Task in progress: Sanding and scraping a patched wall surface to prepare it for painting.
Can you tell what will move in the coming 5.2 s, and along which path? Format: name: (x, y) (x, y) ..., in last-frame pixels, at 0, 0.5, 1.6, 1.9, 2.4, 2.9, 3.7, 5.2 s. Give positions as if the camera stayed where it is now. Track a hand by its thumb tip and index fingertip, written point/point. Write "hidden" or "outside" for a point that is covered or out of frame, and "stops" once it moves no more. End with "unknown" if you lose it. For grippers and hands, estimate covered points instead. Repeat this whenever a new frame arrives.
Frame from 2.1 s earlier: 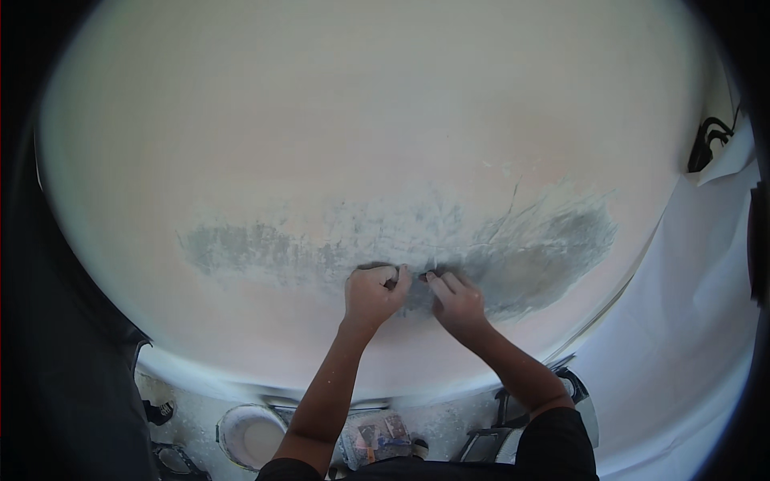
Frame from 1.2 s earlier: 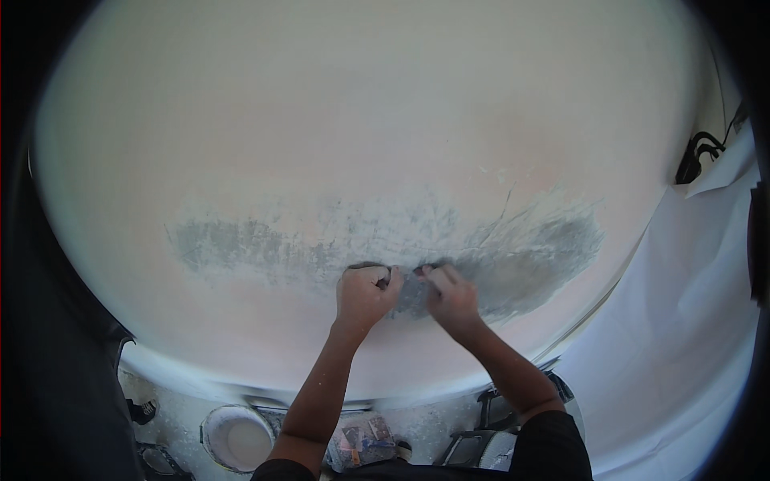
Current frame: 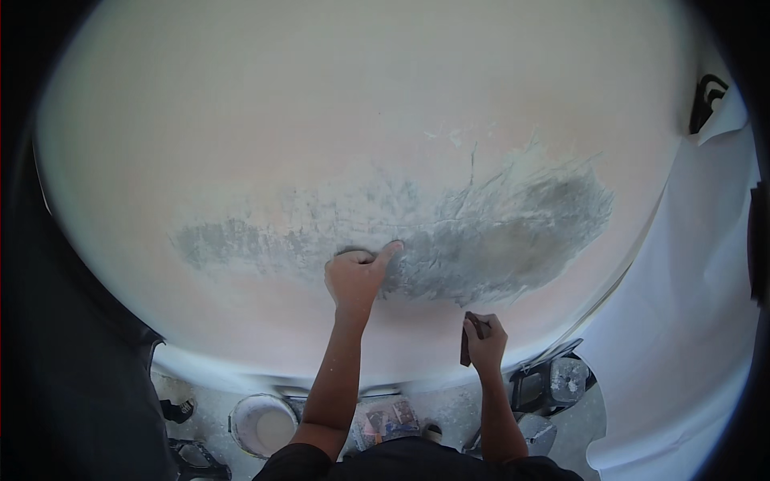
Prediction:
folded reddish-brown sandpaper: (469, 335) (454, 317) (398, 284) (402, 281) (401, 281) (402, 285) (405, 283) (408, 271)
left hand: (395, 249)/(370, 274) (386, 256)/(371, 278) (387, 262)/(374, 287) stops
right hand: (467, 321)/(475, 319) (455, 300)/(458, 295) (402, 265)/(408, 264) (405, 263)/(411, 263) (404, 262)/(410, 265) (406, 260)/(412, 263) (406, 260)/(411, 262) (405, 254)/(411, 258)

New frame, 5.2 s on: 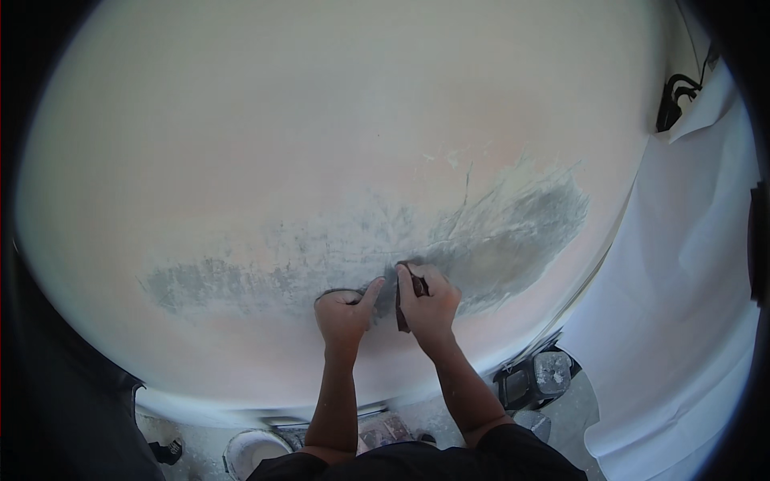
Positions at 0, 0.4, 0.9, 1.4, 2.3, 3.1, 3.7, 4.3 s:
folded reddish-brown sandpaper: (405, 293) (440, 292) (463, 322) (442, 338) (429, 365) (429, 351) (403, 311) (426, 283)
left hand: (379, 284)/(368, 312) (386, 281)/(369, 309) (381, 271)/(369, 307) (404, 306)/(397, 311) (429, 357)/(426, 344) (417, 341)/(418, 319) (404, 316)/(395, 298) (404, 304)/(400, 296)
right hand: (400, 276)/(406, 279) (441, 261)/(444, 265) (469, 299)/(468, 300) (453, 321)/(456, 313) (442, 368)/(444, 364) (439, 353)/(442, 347) (410, 324)/(407, 307) (416, 278)/(419, 267)

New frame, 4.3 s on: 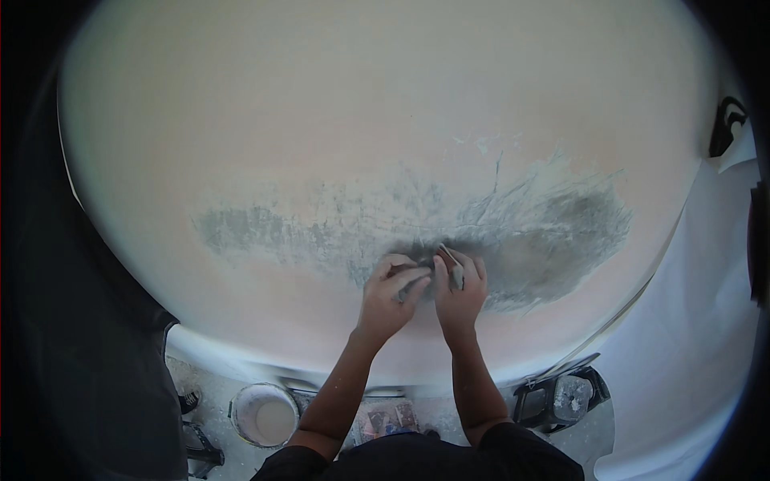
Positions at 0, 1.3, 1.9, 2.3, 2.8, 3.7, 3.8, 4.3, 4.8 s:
folded reddish-brown sandpaper: (450, 265) (435, 269) (446, 271) (436, 271) (448, 260) (429, 260) (450, 260) (491, 348) (500, 355)
left hand: (425, 280)/(422, 271) (381, 268)/(381, 266) (382, 269)/(381, 267) (382, 267)/(380, 266) (381, 268)/(381, 268) (376, 267)/(377, 266) (383, 262)/(378, 265) (388, 244)/(351, 268) (397, 269)/(377, 285)
right hand: (441, 258)/(447, 248) (434, 257)/(438, 253) (435, 263)/(438, 257) (433, 259)/(437, 255) (428, 254)/(433, 249) (429, 251)/(432, 251) (429, 260)/(433, 260) (495, 340)/(500, 340) (509, 341)/(507, 340)

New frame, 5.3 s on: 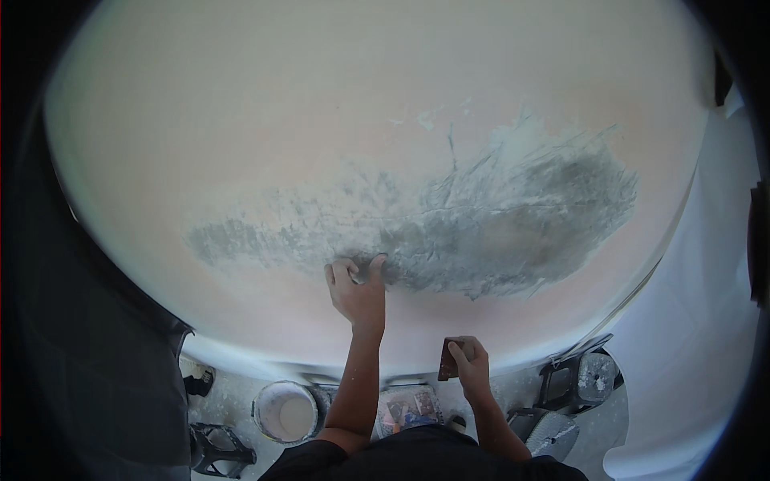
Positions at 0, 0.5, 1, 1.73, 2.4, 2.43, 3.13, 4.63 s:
folded reddish-brown sandpaper: (450, 357) (547, 360) (568, 362) (556, 356) (551, 352) (551, 351) (549, 369) (542, 359)
left hand: (384, 259)/(356, 269) (445, 279)/(393, 260) (507, 270)/(467, 246) (499, 273)/(447, 261) (567, 267)/(585, 247) (567, 267)/(586, 247) (525, 306)/(552, 283) (491, 252)/(516, 210)
right hand: (452, 345)/(453, 342) (555, 349)/(555, 350) (579, 350)/(579, 349) (566, 344)/(567, 345) (557, 342)/(559, 342) (556, 340)/(558, 340) (556, 359)/(556, 361) (549, 349)/(552, 351)

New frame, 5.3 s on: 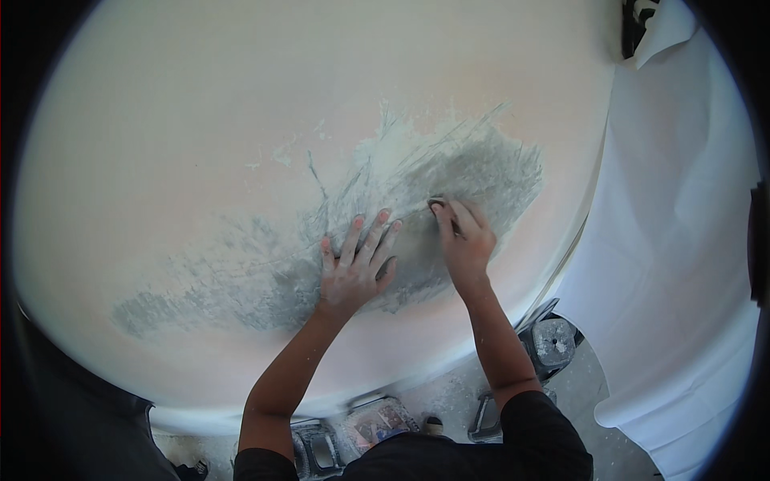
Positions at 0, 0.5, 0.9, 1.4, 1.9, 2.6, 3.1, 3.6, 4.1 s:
folded reddish-brown sandpaper: (442, 209) (456, 208) (453, 210) (463, 206) (453, 207) (453, 206) (446, 211) (447, 214) (437, 219)

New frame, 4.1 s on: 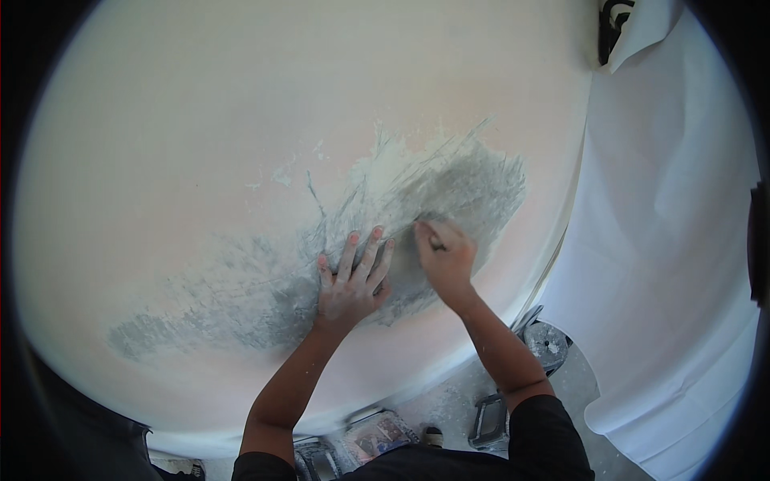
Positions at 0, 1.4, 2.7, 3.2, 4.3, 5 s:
folded reddish-brown sandpaper: (428, 231) (444, 269) (454, 328) (462, 292) (426, 226) (411, 236)
left hand: (378, 273)/(387, 243) (417, 298)/(414, 268) (456, 312)/(449, 309) (467, 314)/(468, 294) (332, 333)/(330, 327) (319, 330)/(313, 317)
right hand: (431, 219)/(434, 219) (450, 251)/(448, 242) (460, 308)/(458, 291) (472, 310)/(466, 285) (412, 258)/(411, 223) (403, 259)/(404, 228)

